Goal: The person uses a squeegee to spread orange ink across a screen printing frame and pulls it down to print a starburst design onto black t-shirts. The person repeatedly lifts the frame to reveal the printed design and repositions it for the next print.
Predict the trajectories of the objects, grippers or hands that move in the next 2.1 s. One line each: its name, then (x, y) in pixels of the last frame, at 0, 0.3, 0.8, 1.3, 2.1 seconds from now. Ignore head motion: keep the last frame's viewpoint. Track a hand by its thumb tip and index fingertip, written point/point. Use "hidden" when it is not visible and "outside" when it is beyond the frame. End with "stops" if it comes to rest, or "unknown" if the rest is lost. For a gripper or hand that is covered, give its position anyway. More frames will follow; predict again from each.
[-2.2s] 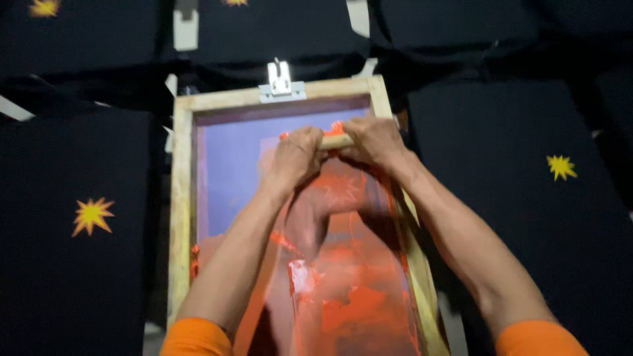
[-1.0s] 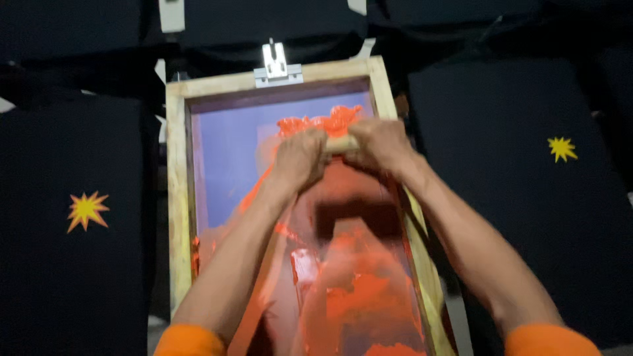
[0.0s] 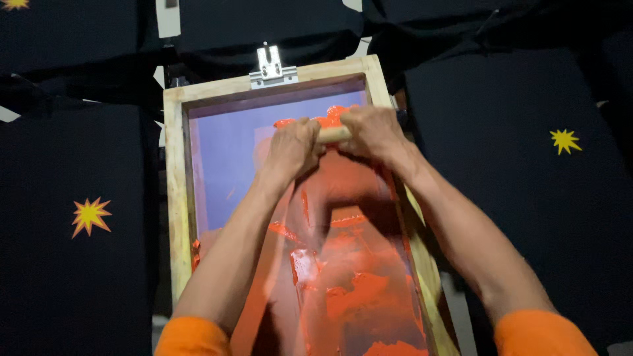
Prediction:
wooden squeegee: (332, 136) (350, 221) (333, 136) (345, 214) (332, 139)
left hand: (314, 157)/(315, 147) (332, 245)/(328, 237) (317, 159)/(317, 145) (324, 231)/(324, 229) (315, 158)/(315, 148)
right hand: (341, 151)/(347, 135) (369, 220)/(375, 228) (343, 150)/(351, 135) (361, 220)/(371, 217) (338, 155)/(350, 137)

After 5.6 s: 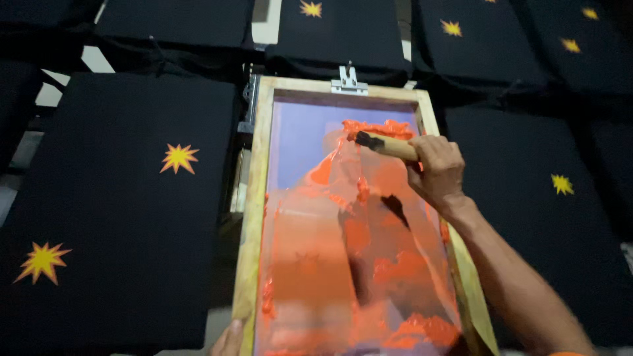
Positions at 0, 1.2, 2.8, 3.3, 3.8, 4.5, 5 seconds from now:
wooden screen printing frame: (354, 216) (347, 217) (340, 219) (346, 220) (352, 222) (349, 222) (335, 205)
wooden squeegee: (394, 150) (314, 354) (420, 345) (426, 349) (432, 354) (428, 338) outside
left hand: (236, 328)/(252, 326) (240, 323)/(247, 349) (225, 327)/(236, 323) unknown
right hand: (412, 157)/(412, 155) outside outside (476, 283)/(474, 265) (456, 202)/(445, 223) (454, 204)/(441, 218) (447, 190)/(438, 204)

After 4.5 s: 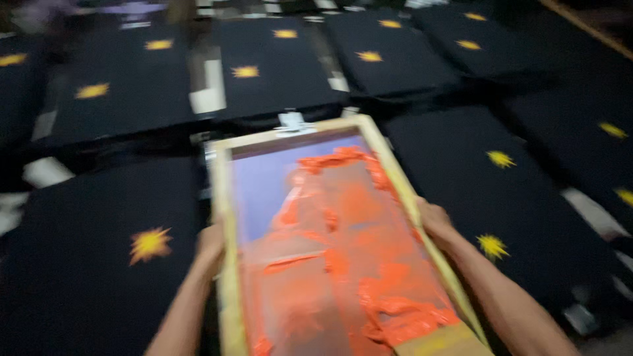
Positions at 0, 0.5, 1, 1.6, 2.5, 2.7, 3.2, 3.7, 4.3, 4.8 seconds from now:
wooden screen printing frame: (326, 252) (308, 241) (315, 238) (325, 251) (326, 249) (328, 247) (329, 250) (330, 246) (323, 246) (323, 246)
wooden squeegee: (440, 344) outside outside outside outside (441, 355) (438, 350) (435, 346) outside (438, 354)
right hand: (415, 201)/(412, 219) (405, 191)/(404, 207) (409, 188)/(405, 205) (407, 188)/(407, 205) (407, 188)/(411, 212) (411, 192)/(410, 214) (408, 193)/(406, 214) (411, 190)/(407, 207) outside/(450, 345) outside/(446, 345)

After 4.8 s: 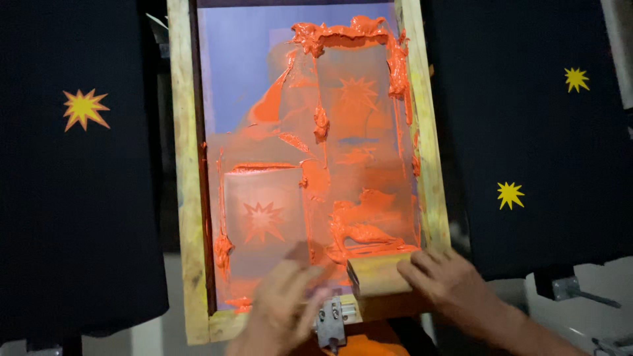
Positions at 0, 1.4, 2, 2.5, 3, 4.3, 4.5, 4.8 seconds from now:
wooden squeegee: (394, 284) (356, 70) (355, 39) (354, 48) (365, 123) (358, 68) (360, 32) (355, 31)
left hand: (326, 295)/(323, 276) (334, 79)/(339, 71) (324, 63)/(333, 43) (329, 72)/(332, 60) (341, 145)/(343, 129) (330, 88)/(335, 76) (331, 65)/(335, 45) (333, 52)/(334, 42)
right hand: (418, 296)/(405, 280) (374, 82)/(372, 70) (372, 55)/(378, 41) (366, 70)/(375, 56) (387, 137)/(389, 120) (378, 86)/(383, 74) (378, 54)/(384, 37) (357, 51)/(380, 34)

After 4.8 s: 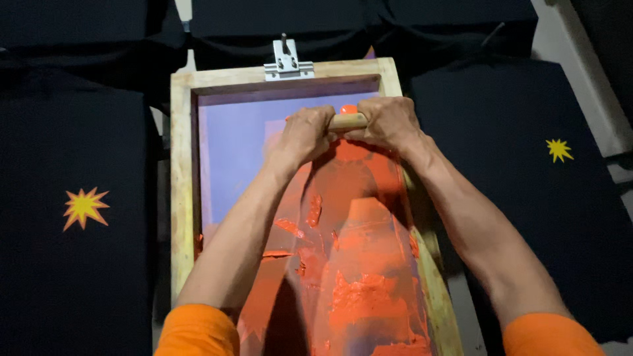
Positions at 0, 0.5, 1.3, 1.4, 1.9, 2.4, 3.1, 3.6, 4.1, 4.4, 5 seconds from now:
wooden squeegee: (346, 124) (362, 217) (360, 202) (365, 220) (352, 125) (364, 227) (347, 129) (357, 238) (252, 275) (258, 309) (255, 286)
left hand: (326, 142)/(327, 135) (338, 241)/(337, 230) (338, 220)/(337, 214) (344, 242)/(340, 234) (331, 145)/(333, 138) (346, 252)/(341, 241) (330, 157)/(332, 143) (334, 267)/(331, 257) (237, 299)/(235, 291) (238, 325)/(238, 318) (235, 312)/(231, 306)
right hand: (348, 139)/(369, 125) (381, 229)/(387, 214) (378, 204)/(385, 204) (377, 225)/(386, 223) (357, 144)/(372, 129) (375, 234)/(386, 228) (354, 153)/(370, 138) (360, 261)/(379, 243) (272, 290)/(272, 283) (280, 318)/(285, 313) (269, 296)/(281, 285)

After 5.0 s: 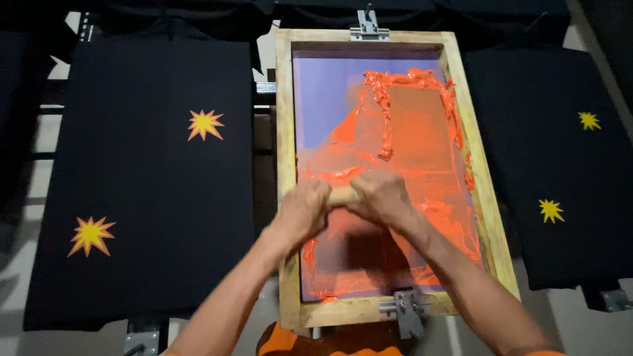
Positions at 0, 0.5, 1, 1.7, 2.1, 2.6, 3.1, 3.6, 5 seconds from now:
wooden squeegee: (341, 197) (354, 237) (344, 219) (343, 200) (348, 249) (347, 214) (345, 179) (353, 262) (351, 263)
left hand: (323, 216)/(323, 209) (334, 254)/(333, 246) (329, 224)/(332, 220) (325, 218)/(324, 211) (332, 267)/(330, 256) (332, 225)/(332, 221) (329, 196)/(328, 186) (334, 277)/(334, 264) (336, 280)/(335, 271)
right hand: (350, 208)/(362, 198) (370, 246)/(375, 233) (365, 217)/(368, 225) (354, 209)/(367, 204) (368, 260)/(374, 253) (366, 218)/(371, 223) (352, 191)/(367, 178) (363, 269)/(377, 262) (350, 281)/(376, 270)

